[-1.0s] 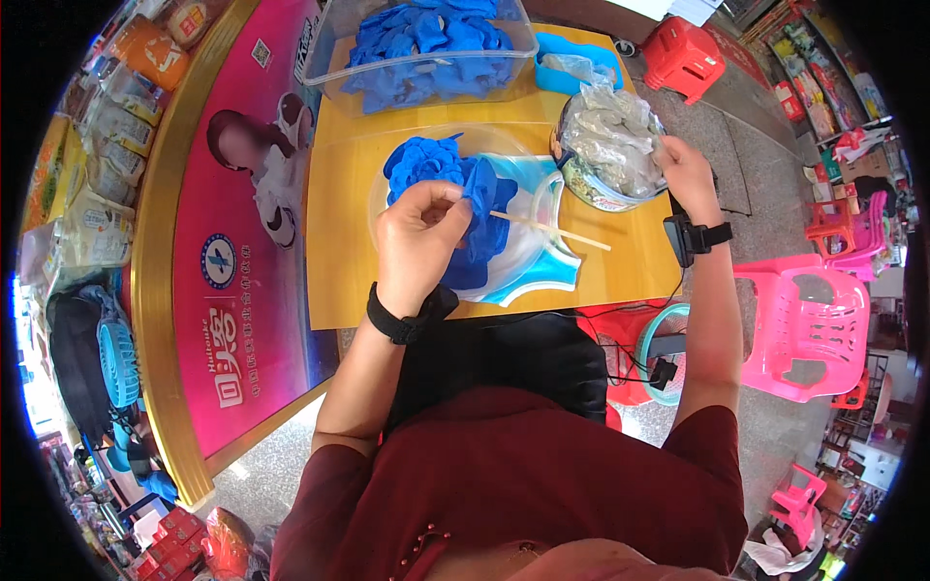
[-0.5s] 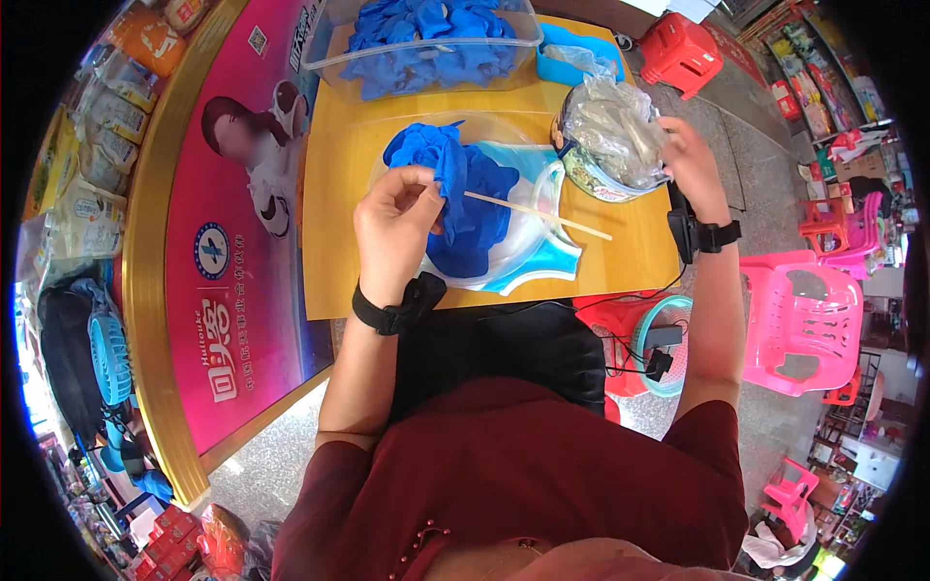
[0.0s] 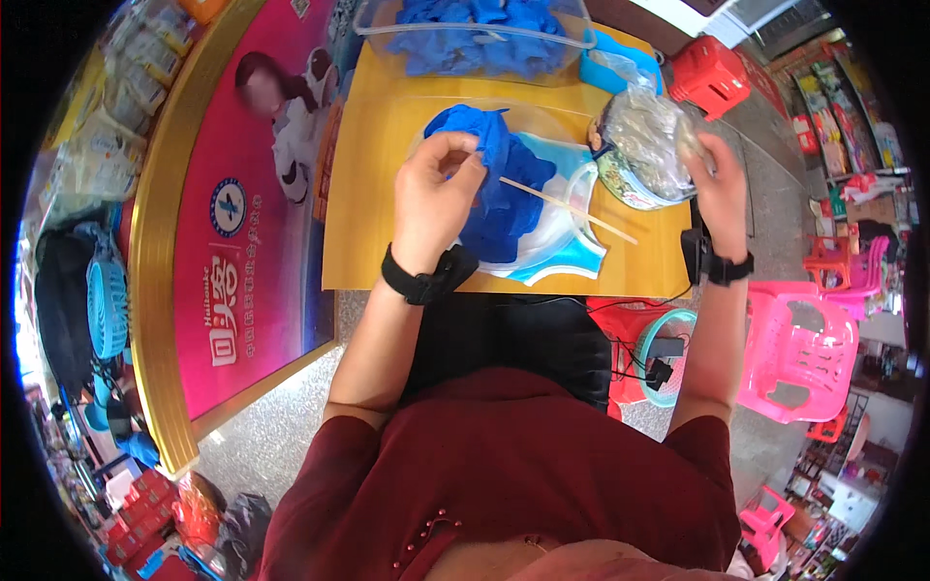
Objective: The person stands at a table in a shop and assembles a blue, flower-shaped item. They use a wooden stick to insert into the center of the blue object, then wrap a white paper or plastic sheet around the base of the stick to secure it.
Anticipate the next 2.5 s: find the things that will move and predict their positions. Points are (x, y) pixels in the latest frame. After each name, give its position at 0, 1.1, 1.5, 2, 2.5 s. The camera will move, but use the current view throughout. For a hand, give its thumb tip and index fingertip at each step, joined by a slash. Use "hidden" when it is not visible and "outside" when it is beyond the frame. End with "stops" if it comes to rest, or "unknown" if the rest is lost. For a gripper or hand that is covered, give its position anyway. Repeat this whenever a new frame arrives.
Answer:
blue fabric petal piece: (491, 154) (507, 149) (511, 158) (479, 169) hidden
small crumpled translucent plastic wrap: (687, 150) (570, 190) (639, 149) (497, 197) (497, 197)
left hand: (478, 160)/(477, 148) (481, 153)/(484, 143) (485, 152)/(494, 146) (417, 167)/(421, 171) (345, 375)/(349, 367)
right hand: (687, 152)/(691, 136) (572, 167)/(570, 149) (640, 132)/(637, 118) (561, 181)/(570, 191) (614, 357)/(620, 334)

